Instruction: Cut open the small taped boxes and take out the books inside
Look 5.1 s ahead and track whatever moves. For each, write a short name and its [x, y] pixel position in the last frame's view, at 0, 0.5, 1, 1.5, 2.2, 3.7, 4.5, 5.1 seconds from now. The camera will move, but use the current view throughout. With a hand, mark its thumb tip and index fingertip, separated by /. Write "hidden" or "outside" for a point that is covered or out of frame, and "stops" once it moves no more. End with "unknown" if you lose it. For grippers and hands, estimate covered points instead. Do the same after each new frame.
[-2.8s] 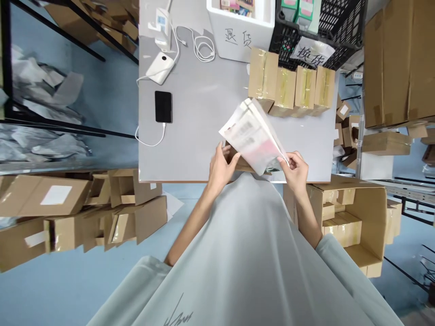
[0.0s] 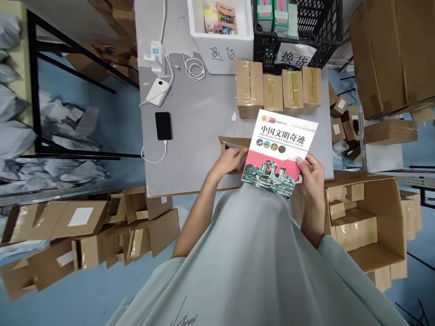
red and white paperback book: [279, 154] [268, 155] [265, 161] [238, 141] [242, 147] [237, 158] [268, 147] [279, 159]
right hand: [296, 157]/[293, 153] [284, 155]/[282, 150] [282, 160]/[281, 156] [259, 178]/[261, 182] [253, 190]/[256, 193] [249, 167]/[254, 167] [252, 174]/[257, 157] [286, 165]/[282, 157]

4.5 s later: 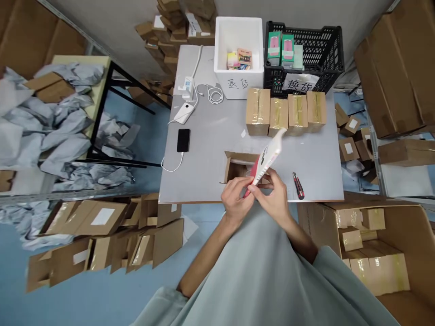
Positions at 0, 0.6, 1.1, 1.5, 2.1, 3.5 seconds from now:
red and white paperback book: [266, 161] [276, 173] [252, 161] [261, 162] [262, 173] [234, 169]
left hand: [257, 184]/[254, 183] [249, 175]/[252, 175] [240, 174]/[240, 173] [263, 194]/[267, 188] [226, 183]/[216, 166] [216, 182]/[216, 178]
right hand: [247, 186]/[256, 170] [282, 179]/[281, 171] [269, 169]/[281, 154] [266, 175]/[263, 170] [280, 175]/[275, 167] [241, 172]/[248, 170]

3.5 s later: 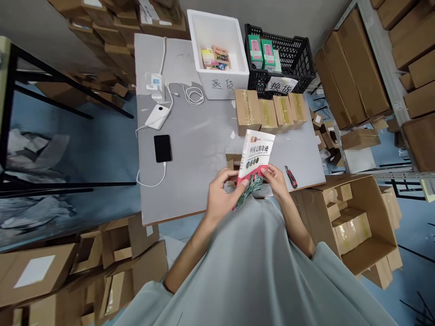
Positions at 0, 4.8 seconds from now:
red and white paperback book: [254, 167] [240, 166]
left hand: [249, 179]/[243, 177] [237, 171]/[235, 166]

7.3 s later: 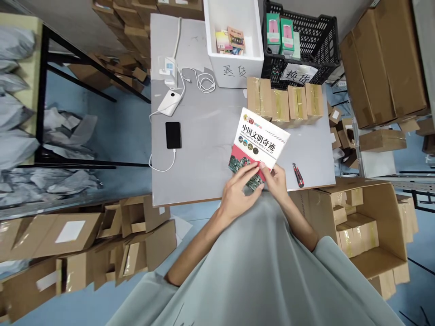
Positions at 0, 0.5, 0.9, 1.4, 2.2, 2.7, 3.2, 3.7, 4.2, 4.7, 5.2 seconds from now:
red and white paperback book: [257, 149] [253, 158] [253, 176] [250, 159] [241, 123] [236, 41] stops
translucent wrapping sheet: hidden hidden hidden hidden [253, 169] [253, 169] [253, 169] [245, 171] [175, 202] [48, 279] [130, 230]
opened small cardboard box: [252, 169] [252, 169] [252, 169] [252, 169] [252, 169] [252, 169] [252, 169] [243, 173] [167, 215] [21, 309] [131, 228]
left hand: [258, 180]/[259, 166] [241, 171]/[236, 165] [237, 166]/[234, 167] [232, 165]/[229, 166] [207, 133]/[214, 124] [208, 68]/[202, 60] [230, 161]/[230, 165] [225, 183]/[221, 181] [123, 263]/[131, 249] outside [69, 317]/[84, 305]
right hand: [259, 164]/[255, 161] [269, 167]/[260, 164] [264, 177]/[261, 170] [262, 166]/[260, 160] [242, 130]/[246, 127] [245, 65]/[249, 70] [280, 164]/[278, 166] [262, 173]/[259, 169] [161, 223]/[172, 205] outside/[13, 289] [50, 272]/[87, 252]

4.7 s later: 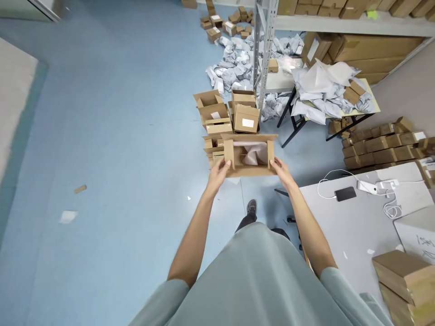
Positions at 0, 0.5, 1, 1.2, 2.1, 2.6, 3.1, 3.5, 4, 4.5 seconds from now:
translucent wrapping sheet: [254, 154] [239, 153] stops
opened small cardboard box: [249, 155] [238, 152] stops
small taped box with white label: [427, 315] [427, 315] [427, 315] [427, 315] [427, 315] outside outside [348, 269] [336, 262] [339, 262]
left hand: [229, 159]/[227, 156] [241, 178]/[240, 177] [301, 201]/[301, 193] [324, 224]/[324, 214] outside outside [386, 306]/[371, 290] [357, 248]/[340, 245] [331, 248]/[327, 242] unknown
right hand: [269, 159]/[270, 157] [286, 178]/[284, 181] [339, 250]/[327, 243] [360, 286]/[344, 273] outside outside outside [337, 286]/[353, 287] [354, 278]/[350, 276] [337, 286]/[332, 277]

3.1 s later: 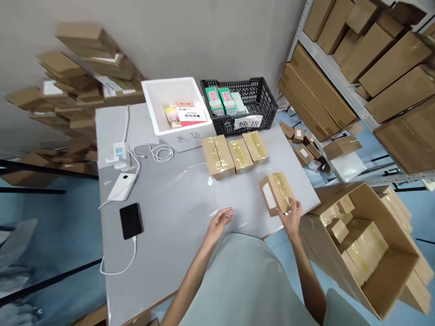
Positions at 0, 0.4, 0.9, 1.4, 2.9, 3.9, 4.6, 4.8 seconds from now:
small taped box with white label: [277, 193] [214, 235] [217, 236] [216, 235] [215, 236] [216, 230] [216, 233] [215, 227]
left hand: [232, 214]/[231, 209] [184, 233]/[198, 233] [200, 248]/[200, 243] unknown
right hand: [277, 208]/[288, 199] [230, 254]/[231, 228] [226, 222]/[235, 208] [232, 249]/[237, 230] [236, 231]/[239, 222] [235, 225]/[237, 216] [234, 223]/[237, 218] [232, 223]/[234, 217]

